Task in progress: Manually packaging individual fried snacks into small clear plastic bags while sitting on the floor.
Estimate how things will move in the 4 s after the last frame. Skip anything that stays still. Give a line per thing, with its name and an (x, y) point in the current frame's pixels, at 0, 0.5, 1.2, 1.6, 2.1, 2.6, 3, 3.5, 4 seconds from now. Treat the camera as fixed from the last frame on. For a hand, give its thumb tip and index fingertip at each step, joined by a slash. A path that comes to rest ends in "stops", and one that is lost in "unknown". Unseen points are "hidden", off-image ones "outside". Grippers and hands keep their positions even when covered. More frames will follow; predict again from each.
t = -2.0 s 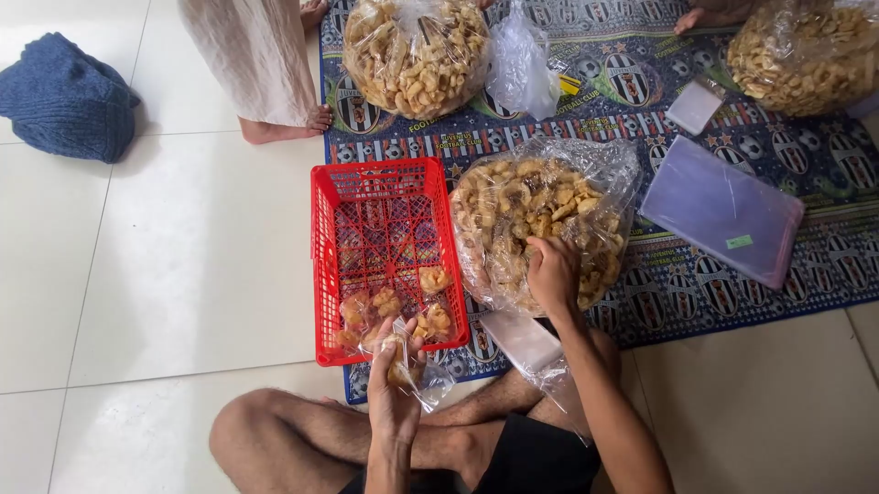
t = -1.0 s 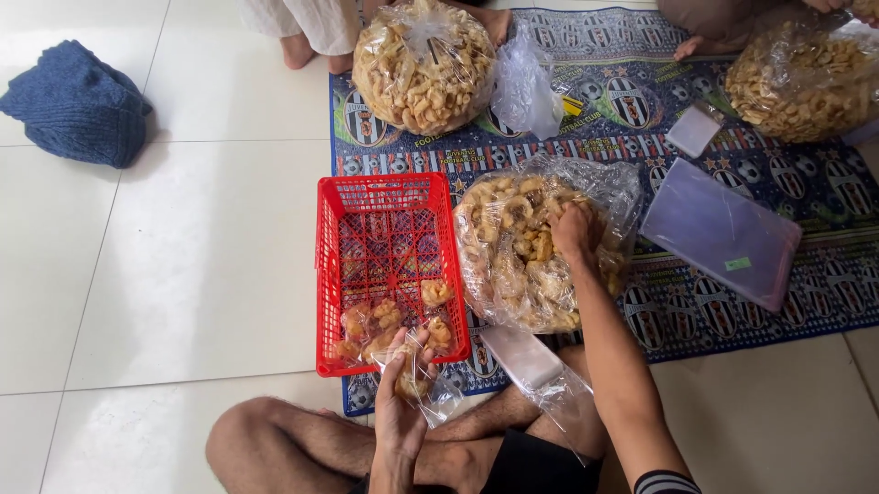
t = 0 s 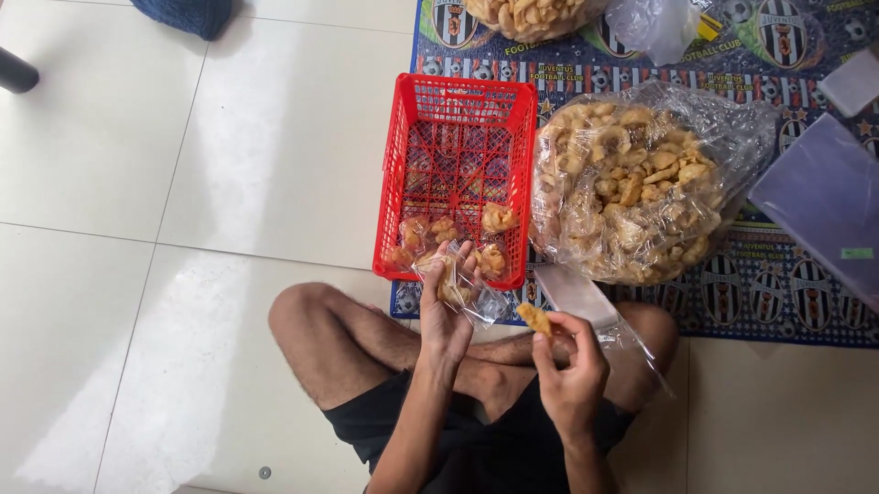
small clear bag of fried snacks: (460, 287) (488, 298) (501, 303) (506, 303) (526, 324) (513, 309) (509, 312) (505, 313) (498, 305)
elongated golden fried snack: (534, 318) (511, 310) (515, 310) (522, 312) (537, 319) (528, 310) (521, 313) (515, 315) (512, 308)
left hand: (439, 266)/(443, 242) (479, 281)/(477, 250) (489, 290)/(494, 254) (504, 298)/(510, 261) (541, 331)/(534, 278) (512, 302)/(522, 275) (503, 299)/(536, 291) (497, 300)/(511, 283) (488, 300)/(529, 296)
right hand: (537, 340)/(550, 317) (502, 339)/(527, 328) (524, 341)/(554, 314) (525, 342)/(542, 342) (534, 338)/(553, 329) (532, 338)/(543, 333) (522, 340)/(536, 330) (517, 340)/(526, 325) (511, 329)/(519, 341)

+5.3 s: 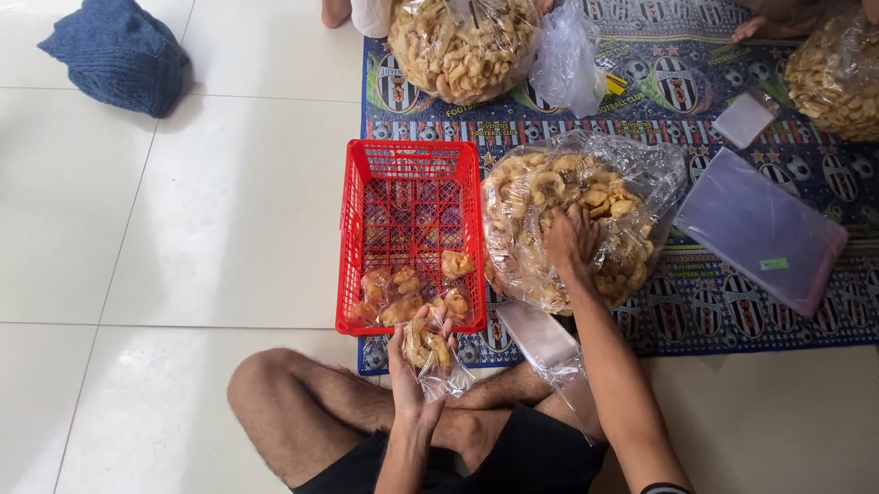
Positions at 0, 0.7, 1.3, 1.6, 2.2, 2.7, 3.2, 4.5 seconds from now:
small clear bag of fried snacks: (431, 357) (432, 350) (444, 355) (450, 356) (428, 353) (442, 236) (441, 270) (454, 293)
round golden fried snack: hidden (499, 380) (463, 382) (467, 374) (443, 362) hidden hidden hidden
left hand: (399, 327)/(424, 304) (398, 332)/(414, 314) (410, 332)/(429, 308) (416, 333)/(436, 305) (402, 332)/(426, 314) (422, 339)/(445, 333) (433, 351)/(450, 353) (440, 353)/(448, 352)
right hand: (549, 224)/(555, 213) (498, 393)/(515, 377) (466, 400)/(482, 380) (477, 391)/(509, 365) (446, 381)/(441, 373) (456, 236)/(455, 237) (443, 266)/(440, 265) (528, 317)/(521, 307)

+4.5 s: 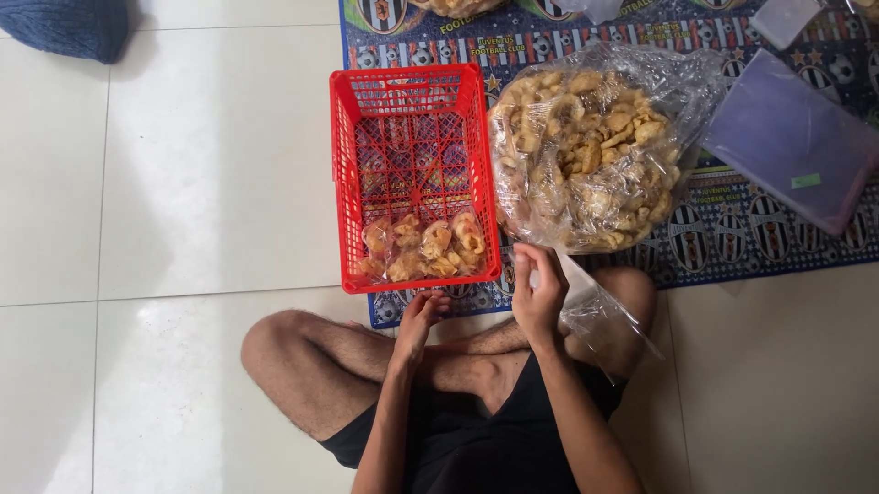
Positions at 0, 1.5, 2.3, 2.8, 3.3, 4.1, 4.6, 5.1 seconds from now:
small clear plastic bag: (538, 269) (469, 301) (491, 301) (479, 293) (473, 296) (485, 303) stops
left hand: (434, 295)/(443, 294) (442, 294)/(445, 297) (473, 303)/(474, 314) (455, 305)/(457, 300) (468, 305)/(455, 311) (483, 321)/(474, 330) (449, 284)/(442, 254) (429, 272)/(419, 235)
right hand: (521, 253)/(513, 243) (486, 291)/(487, 290) (505, 295)/(511, 294) (476, 324)/(473, 314) (469, 325)/(475, 304) (496, 322)/(486, 288) (480, 318)/(463, 293) (484, 297)/(480, 294)

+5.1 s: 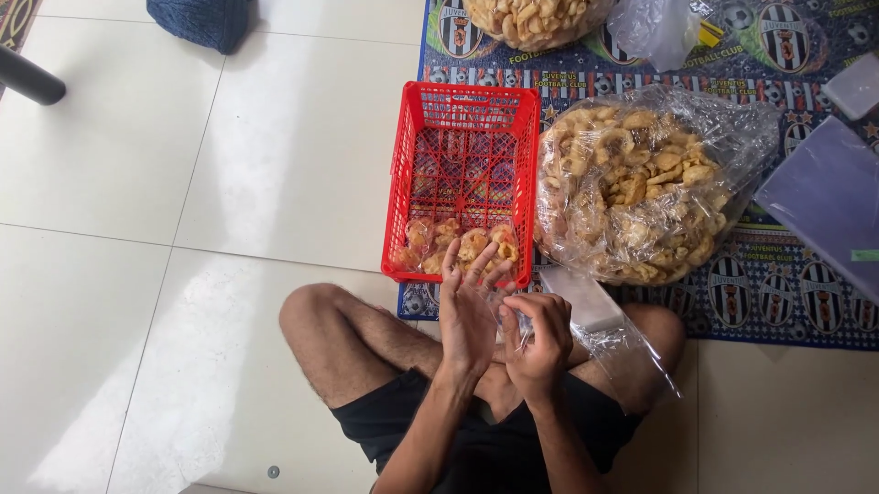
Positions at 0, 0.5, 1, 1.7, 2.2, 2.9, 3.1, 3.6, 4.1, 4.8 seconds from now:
small clear plastic bag: (503, 316) (495, 301) (483, 312) (470, 294) (496, 268) (460, 288) (479, 291) (488, 303) (486, 304) (493, 311)
left hand: (459, 272)/(456, 239) (467, 279)/(458, 245) (454, 274)/(453, 237) (496, 314)/(423, 300) (498, 302)/(500, 296) (500, 312)/(487, 316) (499, 316)/(484, 323) (504, 339)/(506, 330) (477, 323)/(469, 307) (479, 327)/(485, 326)
right hand: (506, 303)/(503, 299) (523, 300)/(526, 299) (515, 342)/(523, 325) (513, 304)/(523, 304) (489, 316)/(500, 306) (493, 328)/(492, 295) (514, 310)/(513, 289) (495, 307)/(504, 303) (505, 304)/(520, 331) (507, 291)/(512, 299)

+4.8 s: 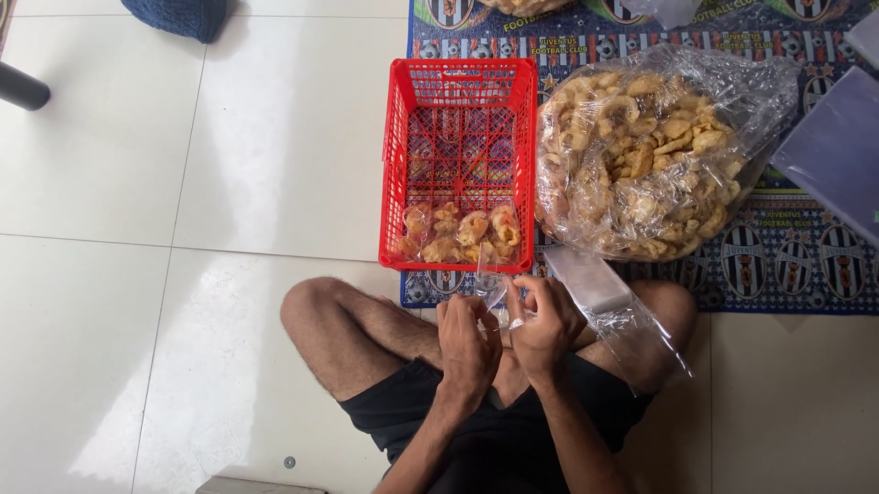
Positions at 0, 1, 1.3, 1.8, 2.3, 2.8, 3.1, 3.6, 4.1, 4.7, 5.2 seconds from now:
small clear plastic bag: (496, 298) (485, 311) (478, 308) (460, 305) (457, 278) (464, 281) (469, 285) (478, 285) (477, 298) (497, 299) (503, 308)
curved golden fried snack: hidden hidden hidden hidden (657, 195) (568, 276) (509, 307) (485, 301) (484, 308) (495, 288) (504, 285)
left hand: (483, 315)/(488, 313) (467, 277)/(470, 250) (452, 273)/(461, 254) (431, 267)/(452, 249) (416, 245)/(453, 234) (421, 246)/(457, 236) (426, 253)/(457, 238) (438, 257)/(465, 240) (451, 258)/(479, 237) (474, 266)/(506, 245) (487, 281)/(510, 246)
right hand: (510, 276)/(515, 284) (490, 300)/(486, 301) (512, 317)/(512, 275) (630, 164)/(643, 163) (661, 190)/(676, 178) (587, 267)/(598, 257) (530, 314)/(536, 316) (499, 313)/(497, 312) (497, 331)/(536, 289) (502, 324)/(507, 297) (512, 305)/(533, 293)

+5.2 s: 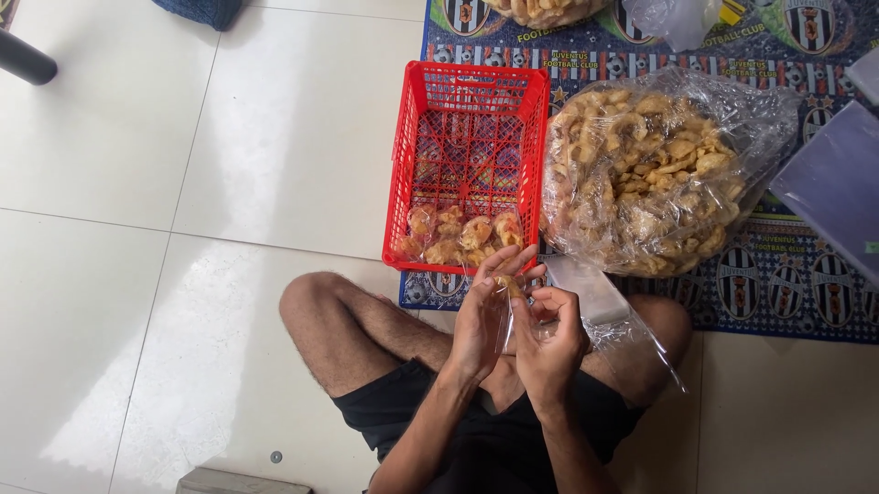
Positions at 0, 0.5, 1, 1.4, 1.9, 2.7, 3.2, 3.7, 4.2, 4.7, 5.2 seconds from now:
small clear plastic bag: (505, 307) (520, 305) (520, 311) (523, 319) (529, 311) (555, 302) (524, 316) (513, 300) (525, 317) (528, 316) (480, 301)
curved golden fried snack: (507, 285) (513, 285) (520, 300) (512, 292) (525, 293) (560, 291) (523, 307) (502, 285) (514, 292) (518, 286) (479, 287)
left hand: (492, 279)/(516, 247) (507, 301)/(524, 251) (493, 276)/(508, 254) (514, 290)/(527, 262) (529, 302)/(515, 276) (548, 362)/(535, 369) (519, 292)/(536, 260) (476, 263)/(509, 250) (499, 276)/(533, 265) (530, 305)/(542, 268) (458, 266)/(482, 249)
right hand: (513, 306)/(535, 294) (516, 296)/(538, 287) (517, 324)/(532, 293) (520, 324)/(537, 324) (529, 319)/(547, 306) (558, 308)/(567, 298) (521, 312)/(529, 303) (542, 375)/(539, 330) (511, 378)/(525, 324) (498, 377)/(524, 324) (566, 364)/(554, 329)

